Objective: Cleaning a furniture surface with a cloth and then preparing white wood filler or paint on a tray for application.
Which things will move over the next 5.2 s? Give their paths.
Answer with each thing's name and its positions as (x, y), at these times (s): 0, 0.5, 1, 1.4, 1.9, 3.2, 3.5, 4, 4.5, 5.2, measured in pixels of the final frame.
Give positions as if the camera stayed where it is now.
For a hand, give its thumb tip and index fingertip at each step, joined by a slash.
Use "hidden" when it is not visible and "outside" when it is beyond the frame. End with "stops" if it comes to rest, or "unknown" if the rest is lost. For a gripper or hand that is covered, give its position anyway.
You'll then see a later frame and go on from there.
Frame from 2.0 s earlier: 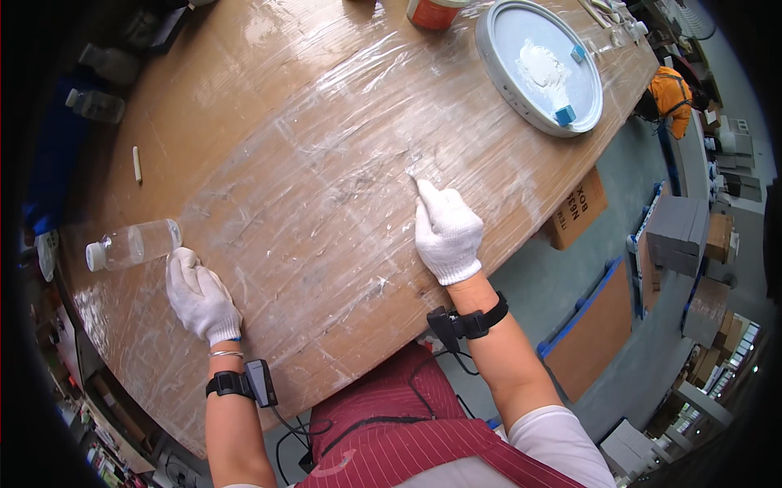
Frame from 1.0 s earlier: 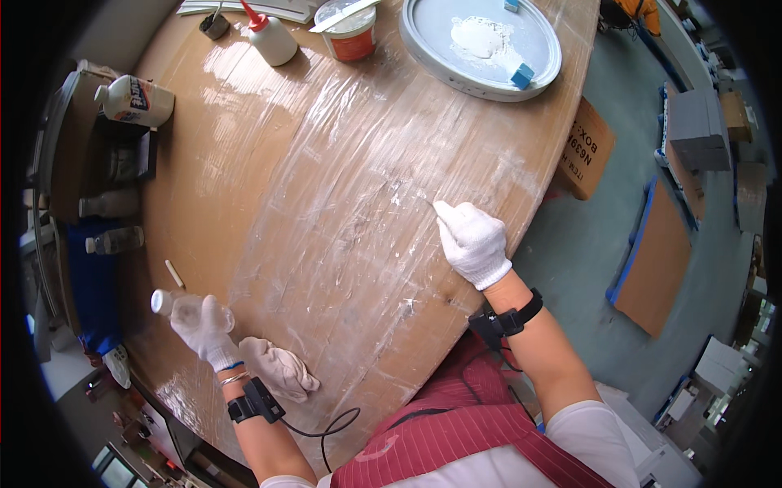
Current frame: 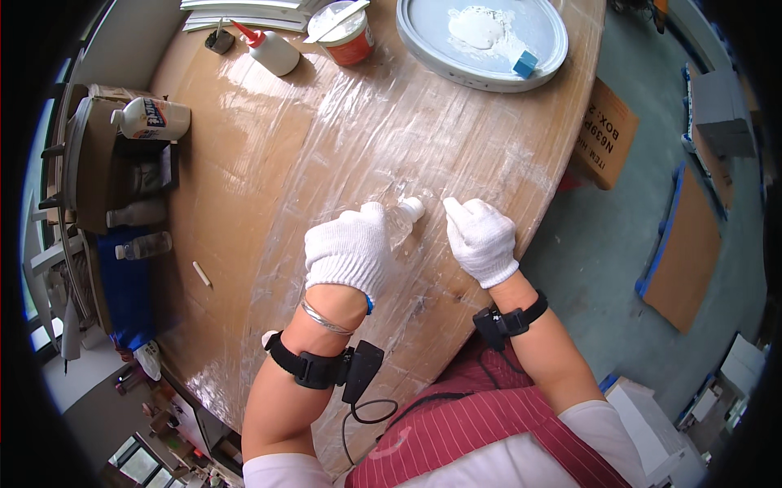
clear plastic bottle with white cap: (395, 224) (284, 252) (266, 301) (272, 305) stops
cream cleaning cloth: (269, 339) (269, 339) (269, 339) (269, 339) (269, 339) (269, 339) (269, 339) (269, 339) (264, 394) (424, 231)
thin metal scraper blade: hidden hidden hidden hidden hidden hidden (434, 249) (427, 260) (467, 227) (552, 135)
left hand: (373, 247)/(362, 225) (311, 262)/(275, 241) (288, 290)/(253, 284) (318, 307)/(285, 304) (321, 306)/(295, 300) (329, 305)/(299, 299) (326, 306)/(297, 300) (324, 305)/(295, 299) (310, 347)/(293, 339) (450, 237)/(442, 217)
right hand: (451, 218)/(447, 201) (450, 218)/(446, 204) (448, 216)/(446, 204) (438, 225)/(433, 210) (426, 223)/(422, 211) (436, 271)/(428, 254) (442, 271)/(435, 255) (443, 270)/(436, 256) (477, 242)/(474, 231) (563, 146)/(556, 135)

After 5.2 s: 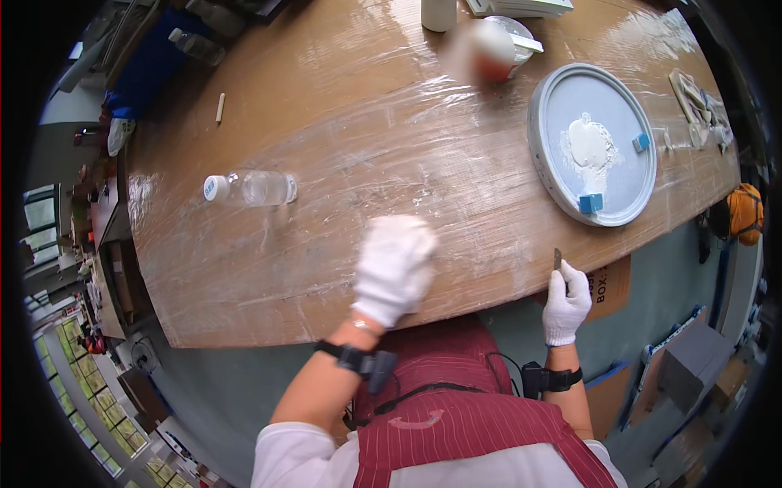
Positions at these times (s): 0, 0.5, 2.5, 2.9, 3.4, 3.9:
cream cleaning cloth: (409, 250) (481, 262) (276, 313) stops
thin metal scraper blade: (557, 259) (570, 238) hidden hidden hidden (403, 318)
left hand: (420, 259)/(428, 241) (523, 249)/(526, 237) (257, 295)/(251, 283) (255, 294)/(253, 287) (261, 293)/(248, 282) (262, 296)/(252, 284)
right hand: (557, 273)/(560, 261) (568, 253)/(569, 243) (488, 314)/(487, 300) (488, 314)/(490, 300) (419, 333)/(413, 317) (408, 337)/(401, 322)

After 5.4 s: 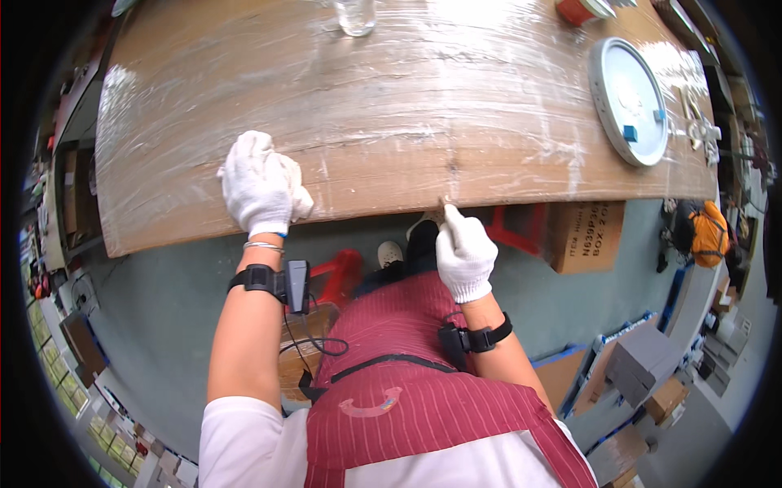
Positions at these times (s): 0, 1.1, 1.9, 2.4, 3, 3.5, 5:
cream cleaning cloth: (283, 178) (226, 216) (223, 217) (377, 112) (143, 198) (131, 223) (130, 220)
thin metal scraper blade: (444, 204) (366, 217) (435, 149) (488, 102) (260, 119) (220, 118) (187, 130)
left hand: (273, 157)/(258, 138) (215, 202)/(204, 187) (214, 199)/(205, 190) (412, 120)/(408, 105) (135, 186)/(130, 176) (117, 210)/(117, 206) (120, 209)/(116, 205)
right hand: (440, 229)/(442, 207) (396, 225)/(372, 209) (414, 221)/(396, 205) (498, 125)/(488, 102) (267, 128)/(260, 109) (225, 134)/(217, 111) (193, 144)/(186, 125)

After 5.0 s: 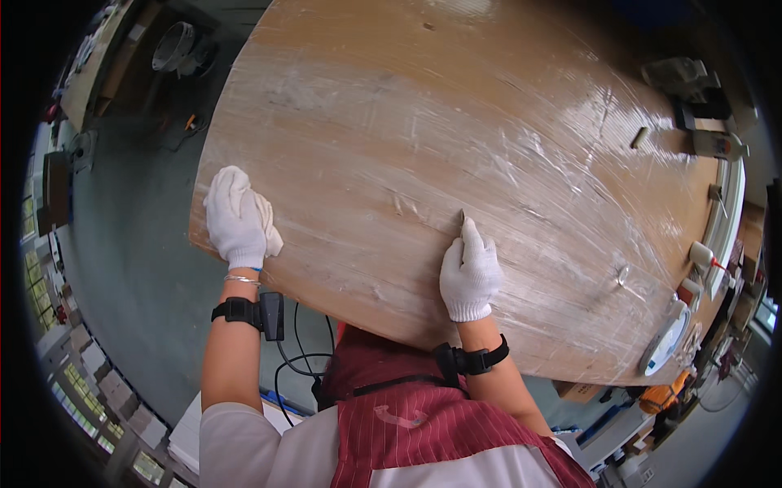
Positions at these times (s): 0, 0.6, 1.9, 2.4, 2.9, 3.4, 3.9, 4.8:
cream cleaning cloth: (258, 215) (257, 211) (329, 155) (435, 22) (225, 177) (202, 229) (229, 135) (229, 137)
thin metal scraper blade: (462, 217) (361, 203) (519, 184) (517, 187) (522, 183) (530, 174) (343, 24) (323, 27)
left hand: (244, 188)/(234, 172) (254, 193)/(245, 181) (343, 168)/(347, 152) (424, 29)/(432, 16) (210, 160)/(205, 149) (205, 223)/(195, 207) (236, 136)/(227, 126) (238, 138)/(225, 129)
right hand: (461, 240)/(470, 216) (359, 229)/(359, 204) (515, 197)/(527, 187) (508, 203)/(522, 190) (514, 193)/(525, 183) (523, 185)/(533, 173) (341, 41)/(344, 26) (326, 39)/(327, 28)

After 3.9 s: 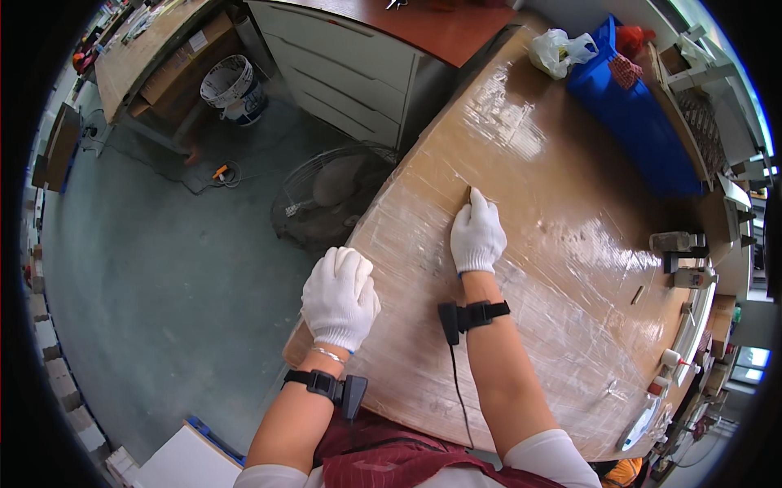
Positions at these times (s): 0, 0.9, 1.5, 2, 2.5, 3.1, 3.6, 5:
cream cleaning cloth: (359, 276) (360, 279) (358, 279) (355, 277) (357, 292) (420, 327) (597, 412) (557, 402)
thin metal scraper blade: (469, 192) (453, 189) (455, 192) (410, 173) (416, 210) (555, 391) (573, 459) (590, 353)
left hand: (367, 280)/(358, 265) (369, 281)/(358, 269) (367, 285)/(355, 258) (363, 284)/(353, 266) (359, 279)/(353, 271) (432, 301)/(429, 284) (591, 420)/(597, 417) (573, 377)/(586, 366)
right hand: (465, 209)/(469, 193) (454, 203)/(456, 190) (454, 203)/(456, 191) (413, 188)/(416, 178) (427, 230)/(427, 223) (549, 402)/(559, 396) (566, 463)/(571, 461) (600, 388)/(598, 369)

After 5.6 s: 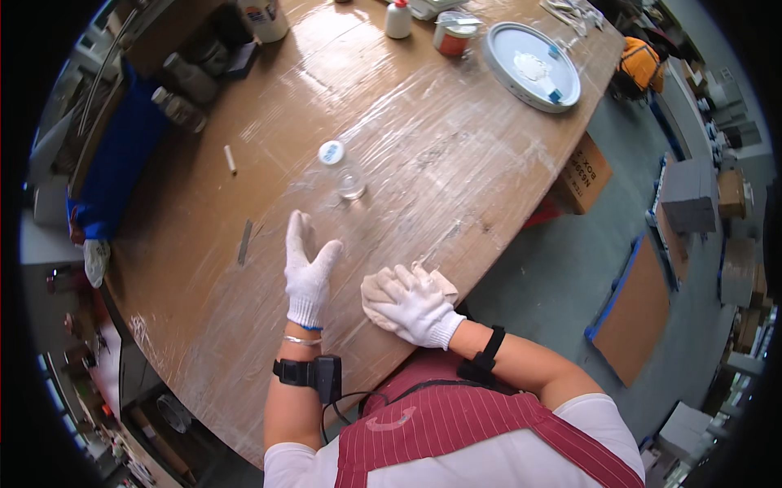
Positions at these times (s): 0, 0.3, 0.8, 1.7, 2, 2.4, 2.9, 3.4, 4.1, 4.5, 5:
clear plastic bottle with white cap: (342, 171) (334, 160) (460, 222) (399, 267) (378, 292) (382, 287) (465, 237) (459, 255) (433, 262) (421, 217) (408, 203)
cream cleaning cloth: (397, 296) (502, 186) (519, 173) (479, 193) (455, 239) (493, 185) (533, 164) (501, 231) (492, 128) (497, 124) (458, 173)
left hand: (337, 243)/(306, 218) (356, 170)/(315, 147) (441, 251)/(423, 234) (398, 297)/(367, 281) (384, 323)/(354, 307) (382, 318)/(357, 303) (450, 261)/(433, 250) (447, 282)/(422, 269) (433, 294)/(399, 283) (415, 239)/(391, 237) (406, 222)/(388, 224)
right hand: (390, 313)/(373, 295) (491, 200)/(491, 179) (525, 170)/(539, 142) (480, 207)/(481, 201) (452, 237)/(454, 235) (490, 195)/(490, 190) (533, 169)/(535, 159) (494, 240)/(495, 238) (479, 145)/(480, 146) (489, 136)/(486, 135) (457, 179)/(456, 175)

